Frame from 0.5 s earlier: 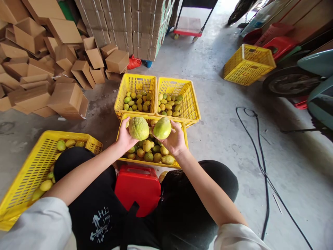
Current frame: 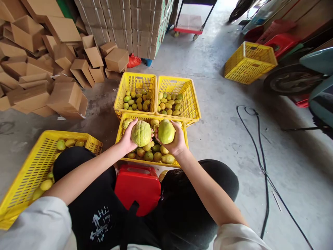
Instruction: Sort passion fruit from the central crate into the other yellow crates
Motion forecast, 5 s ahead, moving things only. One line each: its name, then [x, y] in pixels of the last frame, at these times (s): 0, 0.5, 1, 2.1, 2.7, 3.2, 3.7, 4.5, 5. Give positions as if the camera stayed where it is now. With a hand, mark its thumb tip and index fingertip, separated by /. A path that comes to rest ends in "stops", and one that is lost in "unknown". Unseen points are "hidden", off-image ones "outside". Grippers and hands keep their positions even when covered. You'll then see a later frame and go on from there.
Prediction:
bumpy yellow-green fruit: [141, 133] [140, 125] [141, 128] [141, 128] [142, 128] [142, 131] [143, 129] [141, 134] [141, 139]
smooth yellow-green fruit: [166, 132] [166, 128] [163, 130] [164, 126] [162, 128] [160, 130] [161, 129] [156, 136] [156, 137]
left hand: [137, 119]/[147, 121] [131, 117]/[142, 116] [132, 118]/[143, 118] [137, 119]/[143, 120] [134, 123]/[140, 121] [141, 123]/[143, 123] [138, 121]/[144, 119] [138, 126]/[142, 123] [146, 131]/[147, 130]
right hand: [169, 121]/[163, 122] [171, 118]/[164, 118] [171, 120]/[163, 120] [168, 119]/[161, 119] [169, 124]/[162, 121] [160, 126]/[159, 121] [164, 123]/[160, 121] [158, 134]/[159, 129] [153, 131]/[154, 130]

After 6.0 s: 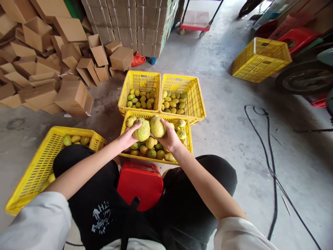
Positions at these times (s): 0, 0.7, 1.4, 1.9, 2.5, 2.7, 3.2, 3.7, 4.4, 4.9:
bumpy yellow-green fruit: [141, 130] [142, 128] [140, 122] [140, 127] [142, 129] [143, 134] [144, 127] [139, 127] [138, 125] [140, 126]
smooth yellow-green fruit: [158, 127] [160, 127] [163, 123] [161, 127] [163, 130] [163, 130] [162, 127] [165, 129] [167, 126] [164, 125]
left hand: [142, 122]/[144, 122] [139, 115]/[143, 116] [133, 112]/[142, 113] [136, 112]/[145, 117] [139, 117]/[147, 119] [143, 119]/[152, 122] [138, 117]/[143, 116] [135, 116]/[141, 119] [132, 115]/[140, 117] [133, 120]/[140, 117]
right hand: [161, 118]/[156, 119] [162, 118]/[159, 118] [169, 116]/[163, 114] [168, 115]/[159, 117] [165, 117]/[160, 118] [165, 116]/[160, 119] [170, 120]/[164, 118] [168, 116]/[163, 119] [171, 114]/[163, 117] [171, 117]/[164, 117]

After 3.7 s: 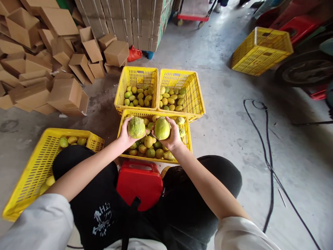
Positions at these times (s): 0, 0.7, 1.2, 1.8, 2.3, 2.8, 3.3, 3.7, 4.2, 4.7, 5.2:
bumpy yellow-green fruit: [136, 128] [134, 126] [137, 126] [136, 125] [136, 122] [138, 124] [143, 123] [142, 125] [140, 119] [141, 125] [138, 124]
smooth yellow-green fruit: [162, 129] [164, 127] [161, 126] [162, 128] [157, 122] [159, 126] [162, 126] [161, 127] [161, 124] [159, 126] [160, 127]
left hand: [131, 116]/[138, 120] [128, 115]/[136, 117] [129, 121]/[137, 118] [128, 115]/[137, 115] [128, 115]/[134, 113] [131, 118]/[138, 114] [137, 115]/[142, 111] [135, 115]/[143, 113] [133, 112]/[142, 112] [134, 116]/[140, 115] [134, 114]/[138, 114]

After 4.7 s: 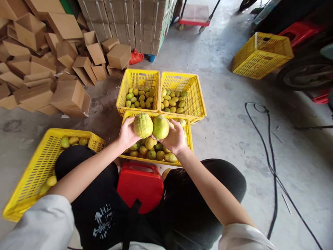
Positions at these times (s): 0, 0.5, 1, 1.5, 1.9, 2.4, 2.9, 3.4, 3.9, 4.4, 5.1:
right hand: [169, 119]/[161, 118] [168, 119]/[160, 120] [169, 121]/[161, 121] [165, 121]/[163, 120] [169, 121]/[162, 120] [165, 120]/[163, 120] [167, 123]/[162, 120] [163, 122]/[161, 120] [169, 121]/[164, 118] [166, 121]/[159, 121] [168, 119]/[163, 120]

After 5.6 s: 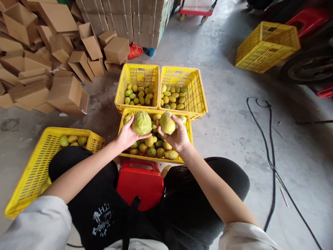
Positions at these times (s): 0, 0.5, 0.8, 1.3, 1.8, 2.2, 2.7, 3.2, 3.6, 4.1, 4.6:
smooth yellow-green fruit: [168, 123] [162, 124] [165, 122] [163, 122] [167, 124] [164, 123] [168, 122] [164, 120] [166, 127] [162, 124] [163, 129]
right hand: [170, 115]/[167, 115] [170, 119]/[161, 117] [168, 115]/[163, 116] [171, 116]/[167, 114] [169, 115]/[166, 116] [172, 118]/[165, 116] [175, 115]/[166, 114] [174, 115]/[167, 113] [169, 118]/[164, 114] [171, 120]/[164, 116] [165, 120]/[159, 118]

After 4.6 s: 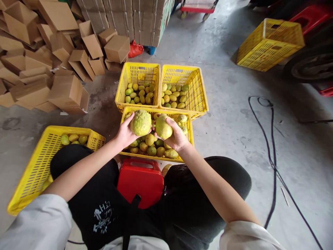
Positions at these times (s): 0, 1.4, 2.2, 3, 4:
right hand: [166, 118]/[160, 117] [170, 117]/[164, 115] [172, 118]/[164, 114] [172, 117]/[165, 114] [174, 114]/[166, 115]

